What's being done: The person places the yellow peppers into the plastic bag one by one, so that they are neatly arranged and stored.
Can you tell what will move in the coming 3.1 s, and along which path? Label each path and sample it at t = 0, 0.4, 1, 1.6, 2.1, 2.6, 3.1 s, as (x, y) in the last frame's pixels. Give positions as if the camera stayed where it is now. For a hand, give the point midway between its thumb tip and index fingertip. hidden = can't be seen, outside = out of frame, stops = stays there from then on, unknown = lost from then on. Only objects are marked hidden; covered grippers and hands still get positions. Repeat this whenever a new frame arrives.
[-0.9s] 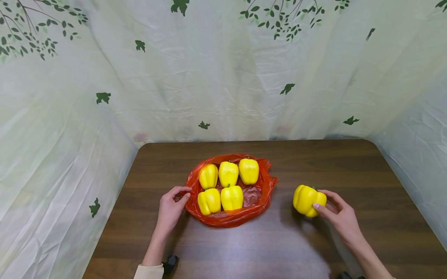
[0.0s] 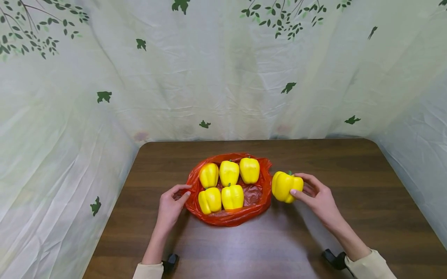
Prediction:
yellow bell pepper: (286, 187) (277, 185) (262, 185) (256, 188) (254, 194) (254, 195) hidden
right hand: (284, 182) (272, 181) (256, 179) (248, 182) (247, 189) (247, 189) unknown

